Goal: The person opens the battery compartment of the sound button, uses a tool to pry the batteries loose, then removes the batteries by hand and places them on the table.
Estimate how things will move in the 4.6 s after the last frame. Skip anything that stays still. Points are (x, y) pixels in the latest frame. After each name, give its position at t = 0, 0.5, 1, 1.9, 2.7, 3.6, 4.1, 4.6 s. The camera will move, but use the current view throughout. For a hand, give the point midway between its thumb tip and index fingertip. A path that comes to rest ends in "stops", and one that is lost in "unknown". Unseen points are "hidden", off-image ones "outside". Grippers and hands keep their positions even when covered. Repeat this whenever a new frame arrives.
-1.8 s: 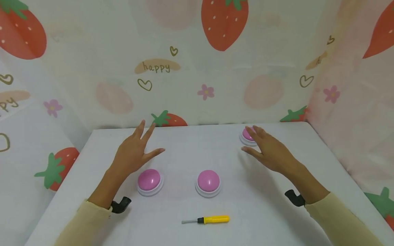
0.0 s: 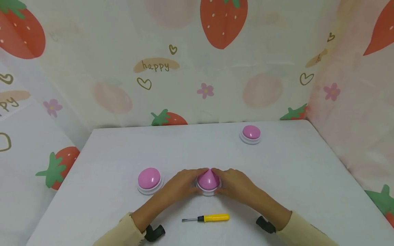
pink and white sound button: (209, 182) (208, 181) (207, 172) (206, 168) (208, 163) (204, 165) (204, 167) (205, 173)
left hand: (203, 177) (203, 174) (199, 165) (198, 163) (197, 159) (200, 163) (201, 164) (203, 171)
right hand: (210, 179) (208, 176) (208, 169) (208, 160) (210, 156) (208, 159) (205, 164) (206, 171)

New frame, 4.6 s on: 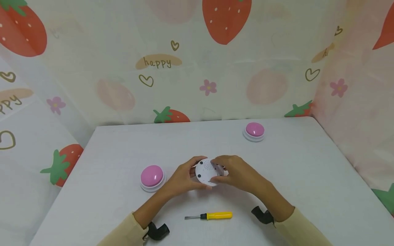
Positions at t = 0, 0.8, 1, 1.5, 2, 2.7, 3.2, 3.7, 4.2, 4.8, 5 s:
white battery cover: (209, 176) (208, 182) (205, 182) (205, 183) (205, 182) (205, 182) (206, 181) (205, 181) (212, 167) (251, 156) (262, 155)
right hand: (208, 169) (206, 176) (206, 180) (206, 184) (205, 185) (205, 183) (207, 180) (210, 177) (216, 173) (249, 157) (258, 155)

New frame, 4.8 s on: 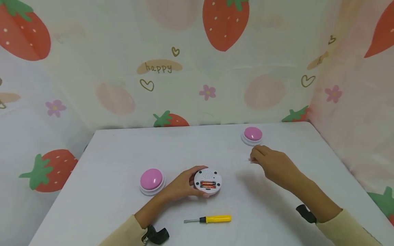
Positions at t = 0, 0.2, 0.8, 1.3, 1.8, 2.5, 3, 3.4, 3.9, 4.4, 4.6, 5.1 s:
white battery cover: (250, 159) (261, 158) (284, 159) (287, 165) (286, 167) (289, 167) stops
yellow-handled screwdriver: (209, 219) (209, 219) (209, 219) (209, 219) (209, 219) (209, 219) (209, 219) (208, 220) (209, 219) (212, 202) (215, 192) (224, 168)
right hand: (248, 160) (256, 158) (279, 160) (285, 165) (282, 168) (240, 185) (215, 210) (209, 217) (209, 215) (211, 200) (213, 191) (221, 170)

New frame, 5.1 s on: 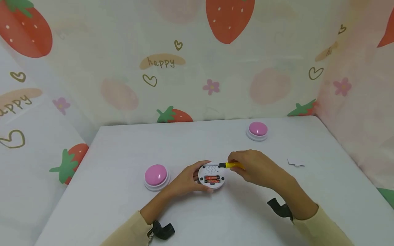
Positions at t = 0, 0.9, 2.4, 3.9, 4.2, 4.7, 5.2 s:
yellow-handled screwdriver: (228, 165) (235, 165) (234, 165) (237, 166) (236, 166) (236, 166) (233, 170)

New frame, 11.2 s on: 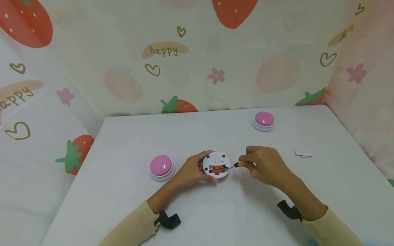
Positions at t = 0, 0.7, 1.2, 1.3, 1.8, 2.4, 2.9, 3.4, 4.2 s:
yellow-handled screwdriver: (239, 163) (241, 162) (239, 164) (237, 164) (231, 165) (230, 165) (233, 164) (233, 164) (236, 162)

